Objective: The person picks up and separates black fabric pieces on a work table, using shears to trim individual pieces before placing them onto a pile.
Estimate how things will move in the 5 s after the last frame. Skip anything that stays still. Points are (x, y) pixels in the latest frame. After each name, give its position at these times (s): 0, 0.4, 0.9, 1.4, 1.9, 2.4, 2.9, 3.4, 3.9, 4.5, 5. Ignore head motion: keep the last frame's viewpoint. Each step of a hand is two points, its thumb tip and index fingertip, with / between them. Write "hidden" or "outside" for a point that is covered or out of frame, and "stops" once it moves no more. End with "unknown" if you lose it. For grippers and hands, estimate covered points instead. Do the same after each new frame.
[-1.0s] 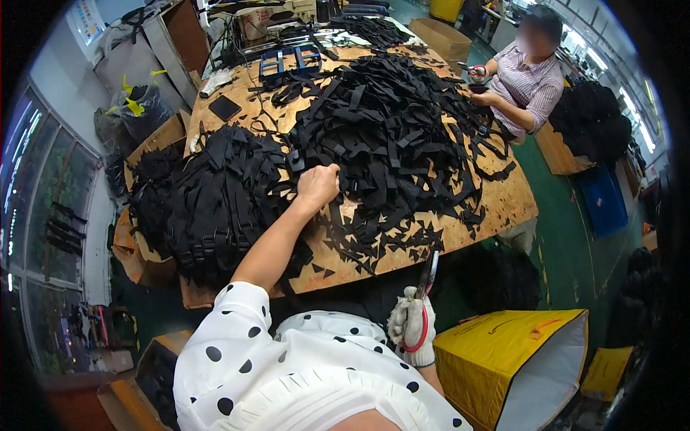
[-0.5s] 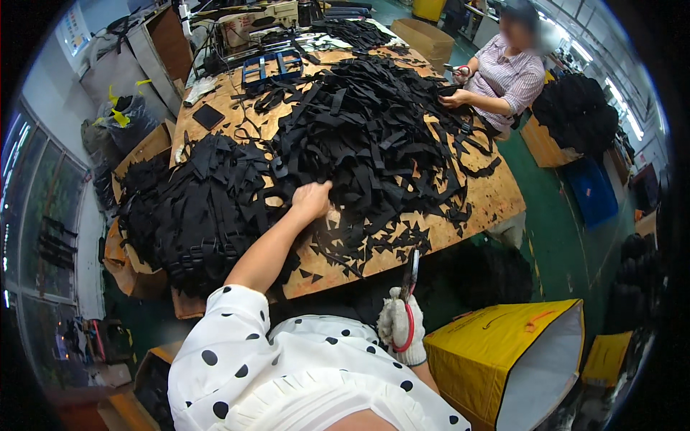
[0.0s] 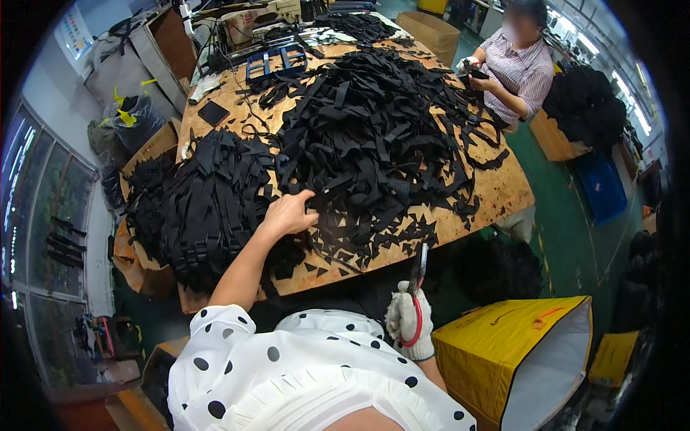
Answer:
red-handled shears: (415, 291) (422, 289) (423, 294) (423, 287) (433, 284) (410, 288) (409, 284) (407, 284) (427, 274) (423, 276) (407, 273)
black fabric piece with straps: hidden (363, 224) (376, 217) (346, 209) (345, 239) (374, 276) (371, 280) (370, 283) (358, 290) (200, 248) (120, 221)
left hand: (315, 213)/(312, 192) (401, 192)/(394, 182) (404, 179)/(392, 176) (328, 181)/(336, 160) (360, 205)/(356, 210) (391, 246)/(383, 247) (391, 250)/(383, 251) (391, 257)/(381, 258) (391, 261)/(388, 256) (311, 111)/(310, 106) unknown
right hand: (401, 295)/(401, 287) (408, 293)/(407, 287) (411, 297)/(410, 290) (405, 293)/(405, 285) (423, 289)/(414, 277) (394, 294)/(405, 272) (395, 296)/(399, 272) (397, 293)/(396, 274) (399, 283)/(409, 260) (398, 288)/(408, 261) (383, 287)/(390, 264)

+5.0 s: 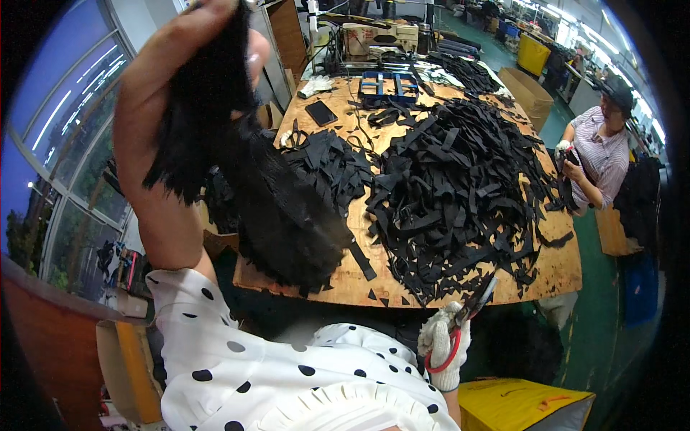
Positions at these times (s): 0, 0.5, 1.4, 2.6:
red-handled shears: (464, 316) (459, 319) (463, 331) (474, 339)
black fabric piece with straps: (253, 178) (323, 196) (329, 201) (329, 201)
left hand: (202, 18)/(247, 19) (336, 128)/(330, 124) (351, 138)/(351, 124) (489, 200)/(459, 183)
right hand: (439, 322)/(450, 304) (438, 324)/(447, 311) (445, 331)/(452, 321) (456, 337)/(462, 329)

